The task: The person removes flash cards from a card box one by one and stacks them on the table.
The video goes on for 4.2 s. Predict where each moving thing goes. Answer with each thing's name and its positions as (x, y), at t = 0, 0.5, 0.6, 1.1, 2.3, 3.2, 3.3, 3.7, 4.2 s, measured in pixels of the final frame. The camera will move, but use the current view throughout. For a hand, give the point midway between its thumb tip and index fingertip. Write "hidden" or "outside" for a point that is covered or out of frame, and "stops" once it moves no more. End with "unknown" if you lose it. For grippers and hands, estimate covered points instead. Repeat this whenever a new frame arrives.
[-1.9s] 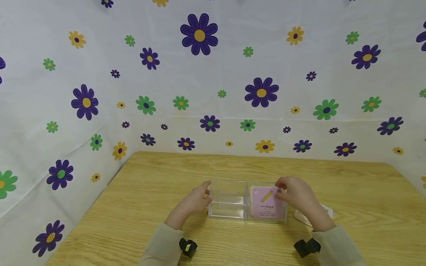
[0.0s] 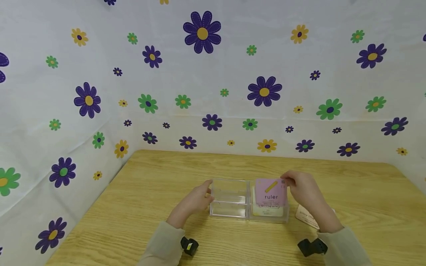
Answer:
pink ruler flash card: (271, 193) (270, 189) (271, 189) (280, 185) (304, 187) (317, 197) (317, 199) (316, 208) (315, 211)
right hand: (273, 177) (273, 174) (274, 173) (285, 173) (308, 176) (320, 185) (320, 187) (318, 197) (317, 200)

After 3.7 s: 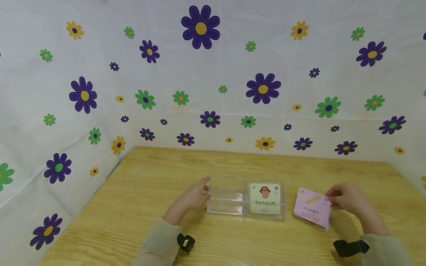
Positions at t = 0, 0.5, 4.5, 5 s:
pink ruler flash card: (313, 206) (313, 209) (309, 216) (309, 216)

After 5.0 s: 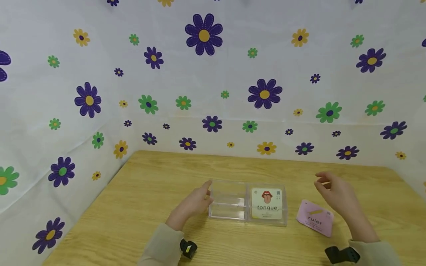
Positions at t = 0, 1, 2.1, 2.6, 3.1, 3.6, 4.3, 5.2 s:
pale green tongue flash card: (267, 203) (267, 203) (267, 203) (267, 204) (268, 206) (269, 204) (271, 199) (285, 188)
right hand: (301, 176) (268, 179) (268, 190) (267, 191) (268, 193) (268, 192) (271, 188) (288, 178)

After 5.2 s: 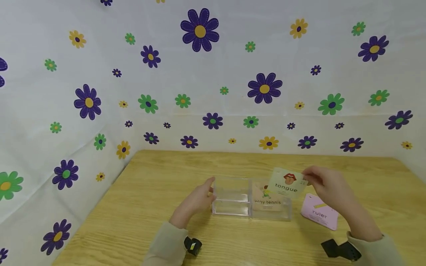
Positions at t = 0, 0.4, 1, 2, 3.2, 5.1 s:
pale green tongue flash card: (288, 183) (301, 187) (316, 192) (319, 207) (320, 208) hidden
right hand: (290, 173) (304, 173) (317, 180) (320, 195) (320, 198) unknown

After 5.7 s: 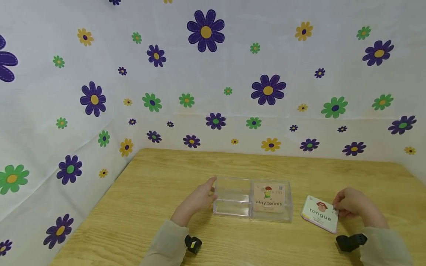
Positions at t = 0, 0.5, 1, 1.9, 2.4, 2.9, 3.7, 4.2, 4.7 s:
right hand: (320, 202) (322, 198) (313, 179) (281, 180) (274, 184) (271, 186) (270, 188) (273, 185) (277, 180)

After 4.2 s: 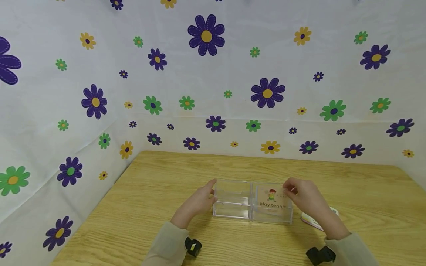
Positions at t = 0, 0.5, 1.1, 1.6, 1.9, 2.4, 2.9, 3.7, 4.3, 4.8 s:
peach play tennis flash card: (272, 199) (275, 195) (285, 185) (297, 189) (298, 189) (303, 191) (314, 197) (320, 208) (321, 213) (321, 215)
right hand: (272, 187) (277, 182) (290, 176) (301, 180) (303, 180) (307, 181) (315, 184) (321, 195) (323, 201) (323, 204)

